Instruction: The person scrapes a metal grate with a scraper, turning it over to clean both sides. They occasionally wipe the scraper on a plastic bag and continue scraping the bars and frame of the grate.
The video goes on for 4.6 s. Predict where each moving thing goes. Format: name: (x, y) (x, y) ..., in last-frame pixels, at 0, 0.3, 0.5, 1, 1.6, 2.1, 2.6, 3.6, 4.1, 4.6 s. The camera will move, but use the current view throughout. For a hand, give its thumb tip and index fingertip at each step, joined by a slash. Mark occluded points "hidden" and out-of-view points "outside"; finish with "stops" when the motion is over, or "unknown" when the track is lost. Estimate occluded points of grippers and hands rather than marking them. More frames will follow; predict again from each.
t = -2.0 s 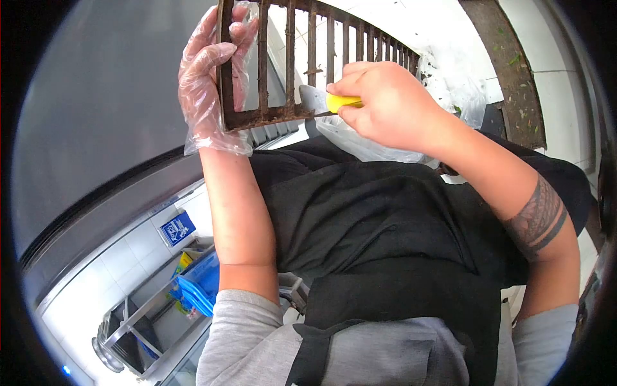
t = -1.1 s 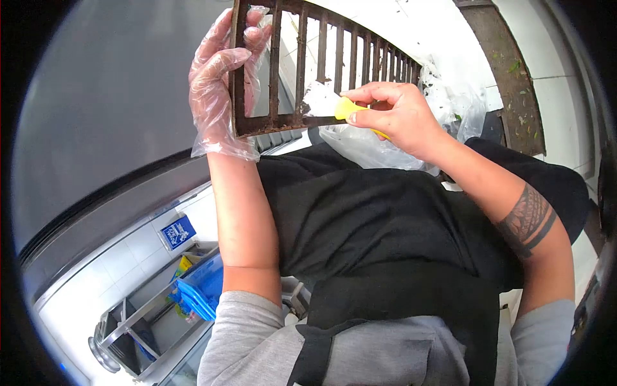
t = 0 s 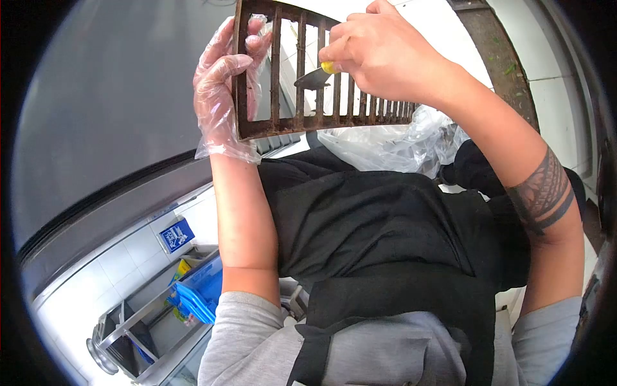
rusty metal drain grate: (323, 75) (325, 74) (321, 75) (321, 100) (329, 84) (330, 78) (335, 82) (333, 100) (314, 76) (328, 77)
yellow-handled scraper: (326, 69) (321, 68) (321, 43) (308, 82) (320, 77) (320, 65) (324, 67) (323, 87) (328, 98) (347, 104)
left hand: (242, 59)/(239, 19) (243, 57)/(241, 16) (245, 59)/(241, 16) (252, 51)/(250, 5) (249, 56)/(243, 13) (248, 53)/(247, 10) (250, 55)/(244, 11) (260, 55)/(260, 8) (270, 53)/(269, 4) (279, 54)/(276, 4)
right hand: (361, 66)/(347, 66) (358, 61)/(350, 61) (346, 43)/(341, 44) (334, 68)/(343, 68) (350, 67)/(345, 71) (351, 64)/(348, 63) (351, 66)/(354, 68) (348, 84)/(345, 83) (348, 96)/(346, 98) (366, 93)/(350, 94)

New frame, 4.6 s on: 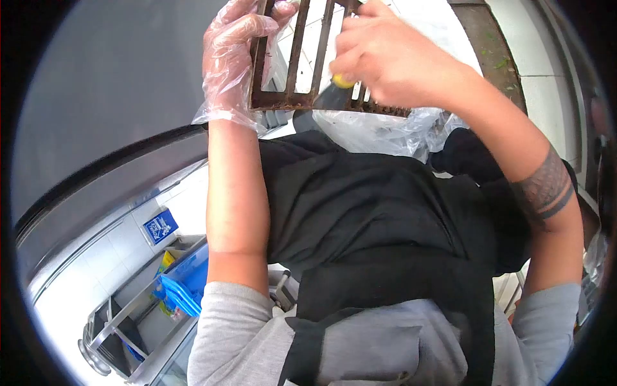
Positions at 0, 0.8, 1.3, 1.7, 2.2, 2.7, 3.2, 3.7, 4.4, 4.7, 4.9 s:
rusty metal drain grate: (323, 53) (322, 24) (338, 12) (339, 3) outside outside outside outside outside outside outside
yellow-handled scraper: (341, 82) (406, 111) (428, 75) (402, 42) (321, 16) (325, 24) (333, 37) (329, 32) (339, 39) (329, 35) (333, 41)
left hand: (274, 26)/outside (268, 0)/outside (287, 76)/outside (255, 40)/outside (258, 10)/outside (258, 16)/outside (263, 15)/outside (261, 13)/outside outside outside outside
right hand: (361, 72)/(345, 72) (420, 134)/(418, 107) (428, 103)/(426, 86) (419, 57)/(407, 34) (337, 16)/(338, 14) (340, 24)/(341, 22) (351, 38)/(350, 35) (349, 36)/(352, 36) (349, 45)/(360, 49) (337, 49)/(352, 52) (334, 50)/(352, 60)

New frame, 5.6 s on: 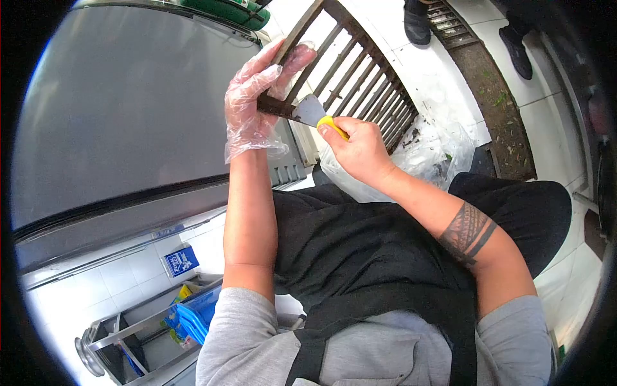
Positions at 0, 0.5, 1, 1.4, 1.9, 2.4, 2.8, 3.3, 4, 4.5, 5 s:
rusty metal drain grate: (352, 79) (347, 80) (340, 84) (339, 87) (343, 85) (328, 79) (325, 73) (347, 121) (331, 95) (333, 109) (352, 113)
yellow-handled scraper: (325, 123) (316, 125) (320, 146) (328, 142) (372, 125) (322, 103) (316, 106) (299, 103) (333, 90) (401, 153) (427, 161)
left hand: (274, 70)/(285, 40) (273, 72)/(285, 42) (274, 74)/(286, 46) (276, 76)/(286, 46) (275, 78)/(286, 45) (275, 76)/(287, 44) (274, 75)/(287, 42) (275, 78)/(285, 47) (283, 80)/(293, 43) (279, 89)/(291, 47) (281, 94)/(288, 50)
right hand: (322, 127)/(327, 128) (311, 127)/(320, 148) (313, 132)/(317, 154) (331, 124)/(319, 144) (383, 131)/(388, 132) (345, 105)/(331, 97) (345, 101)/(321, 100) (325, 94)/(313, 92) (357, 97)/(362, 95) (406, 160)/(420, 156) (433, 167)/(440, 161)

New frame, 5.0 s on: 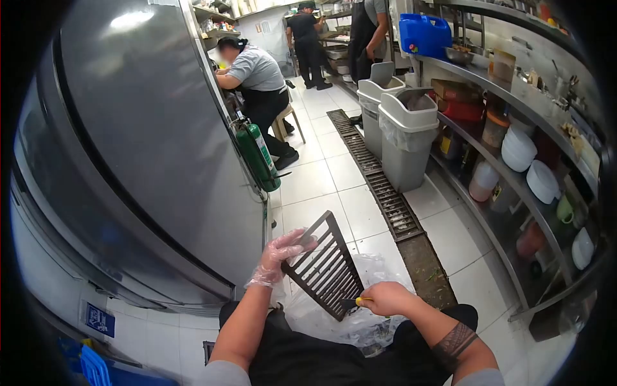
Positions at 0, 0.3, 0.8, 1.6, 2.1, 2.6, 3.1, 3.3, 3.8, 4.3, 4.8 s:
rusty metal drain grate: (326, 268) (327, 272) (343, 277) (337, 258) (334, 254) (332, 247) (332, 247) (334, 243) (333, 241) (332, 244) (333, 251)
yellow-handled scraper: (359, 302) (361, 295) (374, 290) (376, 283) (367, 268) (359, 264) (346, 261) (338, 260) (325, 255) (316, 255) (309, 257)
left hand: (301, 250)/(306, 231) (301, 257)/(310, 230) (316, 254)/(323, 230) (311, 237)/(319, 218) (313, 236)/(323, 216) (323, 226)/(328, 217) (318, 226)/(325, 220) (312, 220)/(323, 216) (314, 228)/(327, 212) (306, 223)/(317, 210) (305, 223)/(317, 209)
right hand: (361, 304)/(367, 303) (363, 296)/(367, 294) (376, 295)/(380, 289) (380, 286)/(383, 284) (368, 272)/(370, 273) (358, 269)/(356, 263) (344, 268)/(350, 252) (338, 263)/(343, 253) (328, 257)/(327, 250) (317, 257)/(318, 249) (309, 260)/(311, 254)

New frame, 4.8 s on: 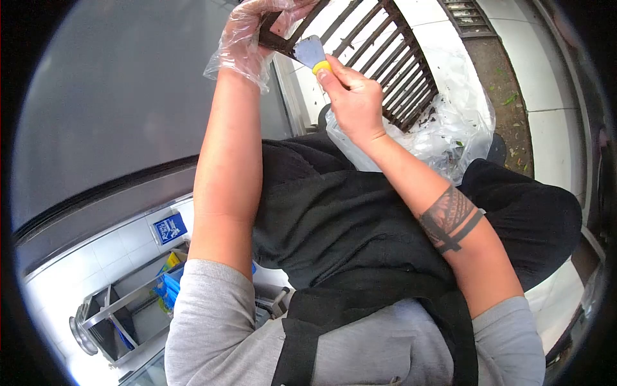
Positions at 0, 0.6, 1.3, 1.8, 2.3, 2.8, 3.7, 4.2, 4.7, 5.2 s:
rusty metal drain grate: (366, 50) (352, 45) (365, 68) (360, 77) (360, 72) (364, 69) (391, 89) (401, 109) (402, 103) (400, 100)
yellow-handled scraper: (321, 68) (375, 83) (288, 22) (303, 33) (323, 44) (391, 41) (455, 99) (405, 94) (394, 91) (379, 82)
left hand: (285, 7)/outside (292, 5)/outside outside outside outside outside (406, 57)/(431, 2) (385, 21)/(394, 26) (375, 27)/(385, 27) (369, 13)/(389, 13)
right hand: (322, 73)/(326, 59) (376, 89)/(379, 70) (328, 15)/(295, 9) (338, 35)/(314, 25) (348, 38)/(327, 36) (404, 48)/(402, 38) (482, 130)/(468, 90) (441, 107)/(419, 87) (423, 98)/(396, 78) (407, 93)/(389, 79)

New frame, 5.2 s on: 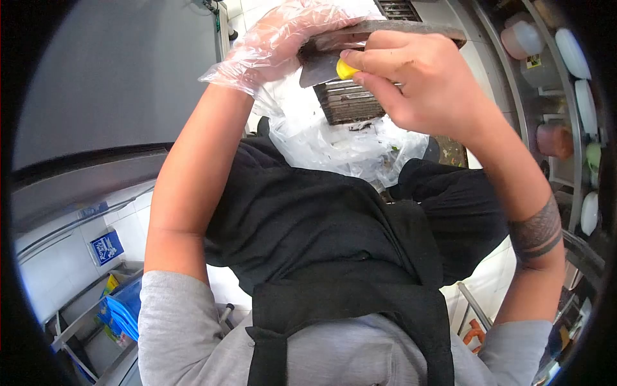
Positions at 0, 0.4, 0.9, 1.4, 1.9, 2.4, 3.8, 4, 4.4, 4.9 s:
rusty metal drain grate: (355, 89) (360, 89) (355, 82) (350, 79) (345, 81) (349, 80) (344, 82) (342, 85) stops
yellow-handled scraper: (345, 68) (347, 69) (343, 53) (339, 33) (333, 24) (330, 14) (333, 28) (333, 31) (342, 43) (365, 60)
left hand: (342, 17)/(356, 20) (343, 12)/(354, 12) outside outside outside outside outside outside/(347, 3) outside/(368, 9) outside/(360, 8)
right hand: (367, 77)/(354, 66) (367, 83)/(352, 62) (382, 66)/(347, 43) (357, 47)/(340, 25) (362, 31)/(320, 14) (359, 23)/(318, 9) (362, 43)/(333, 19) (357, 42)/(349, 31) (359, 56)/(356, 36) (374, 71)/(371, 55)

